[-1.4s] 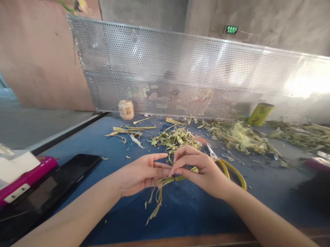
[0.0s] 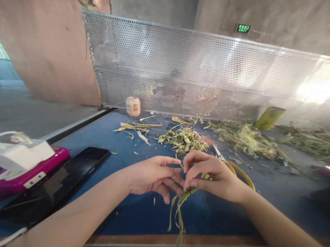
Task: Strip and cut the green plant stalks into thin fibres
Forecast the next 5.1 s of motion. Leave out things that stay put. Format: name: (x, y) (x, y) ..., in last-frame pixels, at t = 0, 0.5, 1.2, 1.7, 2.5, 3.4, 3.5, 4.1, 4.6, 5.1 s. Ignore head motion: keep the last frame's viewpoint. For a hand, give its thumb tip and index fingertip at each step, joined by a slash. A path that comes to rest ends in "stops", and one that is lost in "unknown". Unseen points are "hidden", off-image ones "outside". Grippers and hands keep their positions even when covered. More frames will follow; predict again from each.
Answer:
bunch of thin green plant stalks: (188, 193) (181, 194) (180, 180) (179, 165) (178, 162) (182, 170) (182, 171) (186, 177) (182, 179) (183, 182)
left hand: (185, 173)/(187, 172) (183, 189)/(188, 175) (181, 175)/(179, 141) (178, 163)/(179, 136) (180, 158)/(176, 136) (181, 163)/(177, 130) (181, 165)/(177, 130) (181, 162)/(169, 146) (183, 172)/(172, 147) (186, 171)/(180, 157)
right hand: (189, 184)/(186, 189) (190, 188)/(185, 192) (189, 171)/(185, 178) (189, 160)/(187, 165) (188, 166)/(181, 160) (185, 169)/(189, 170) (186, 170)/(189, 170) (187, 171)/(189, 172) (185, 174)/(189, 175) (185, 176)/(189, 177)

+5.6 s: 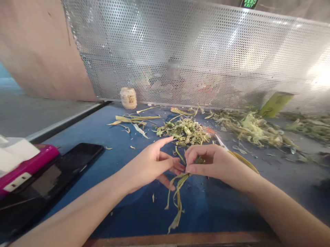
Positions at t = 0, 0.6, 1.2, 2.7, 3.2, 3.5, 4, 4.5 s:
bunch of thin green plant stalks: (185, 176) (183, 177) (186, 170) (184, 177) (186, 171) (187, 172) (184, 178) (185, 172)
left hand: (183, 161)/(173, 138) (184, 169)/(175, 146) (181, 165)/(192, 133) (187, 167)/(182, 134) (191, 160)/(174, 124) (191, 163)/(181, 135) (192, 167)/(182, 141) (186, 162)/(177, 112)
right hand: (187, 170)/(190, 172) (185, 171)/(189, 172) (189, 165)/(192, 167) (191, 174)/(192, 177) (191, 171)/(194, 171) (191, 169)/(196, 168) (191, 176)/(193, 178) (193, 171)/(191, 172)

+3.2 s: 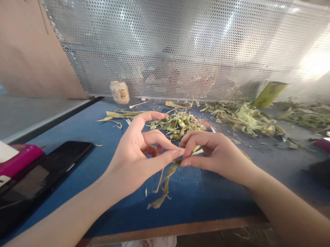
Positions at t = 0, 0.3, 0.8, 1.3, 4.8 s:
bunch of thin green plant stalks: (176, 164) (178, 165) (174, 171) (175, 165) (179, 164)
left hand: (181, 152)/(164, 116) (181, 155)/(171, 126) (183, 159)/(172, 133) (176, 154)/(165, 101) (174, 162)/(178, 119)
right hand: (182, 163)/(186, 163) (182, 162)/(188, 160) (182, 169)/(184, 171) (184, 164)/(182, 165) (181, 160)/(179, 162)

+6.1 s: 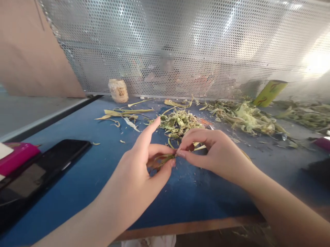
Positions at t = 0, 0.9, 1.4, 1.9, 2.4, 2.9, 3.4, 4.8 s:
left hand: (172, 161)/(158, 120) (170, 148)/(157, 127) (176, 151)/(157, 126) (173, 150)/(161, 132) (173, 149)/(165, 134) (173, 148)/(160, 129) (174, 149)/(158, 126) (177, 150)/(160, 127)
right hand: (182, 152)/(181, 155) (184, 147)/(182, 151) (184, 147)/(178, 152) (185, 147)/(178, 150) (184, 144)/(179, 149) (184, 146)/(179, 150) (183, 145)/(179, 149) (177, 149)/(172, 149)

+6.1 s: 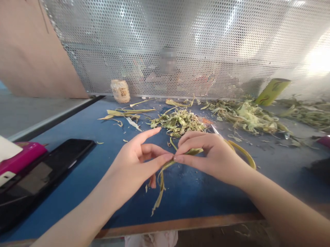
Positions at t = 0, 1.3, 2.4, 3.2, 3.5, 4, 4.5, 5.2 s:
bunch of thin green plant stalks: (171, 163) (166, 166) (167, 164) (173, 167) (177, 171) (174, 164) (168, 163) (163, 163)
left hand: (175, 155)/(161, 127) (170, 154)/(150, 129) (168, 148)/(154, 137) (172, 160)/(161, 126) (175, 164)/(168, 130) (172, 157)/(165, 141) (167, 153)/(164, 147) (164, 153)/(162, 145)
right hand: (177, 157)/(176, 162) (168, 164)/(172, 165) (173, 154)/(169, 163) (174, 155)/(178, 161) (172, 154)/(177, 163) (176, 147)/(181, 158) (173, 157)/(175, 163) (173, 162)/(164, 160)

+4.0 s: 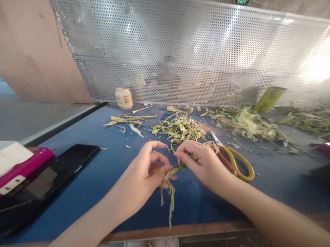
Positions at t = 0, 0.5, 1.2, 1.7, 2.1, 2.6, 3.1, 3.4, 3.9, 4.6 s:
bunch of thin green plant stalks: (174, 170) (169, 168) (165, 169) (166, 169) (170, 165) (176, 175) (174, 179) (174, 175) (173, 173) (173, 168)
left hand: (173, 163)/(166, 147) (169, 159)/(165, 153) (165, 159)/(163, 151) (167, 157)/(162, 148) (164, 160)/(164, 143) (164, 181)/(179, 165) (172, 173)/(176, 168) (169, 162)/(164, 140) (171, 167)/(154, 125) (174, 158)/(162, 136)
right hand: (176, 153)/(181, 164) (174, 163)/(176, 168) (173, 167)/(165, 166) (171, 164)/(171, 167) (174, 161)/(178, 162) (178, 171)/(179, 174) (178, 175)/(177, 176) (178, 170)/(176, 174) (178, 166)/(177, 171) (176, 161)/(177, 165)

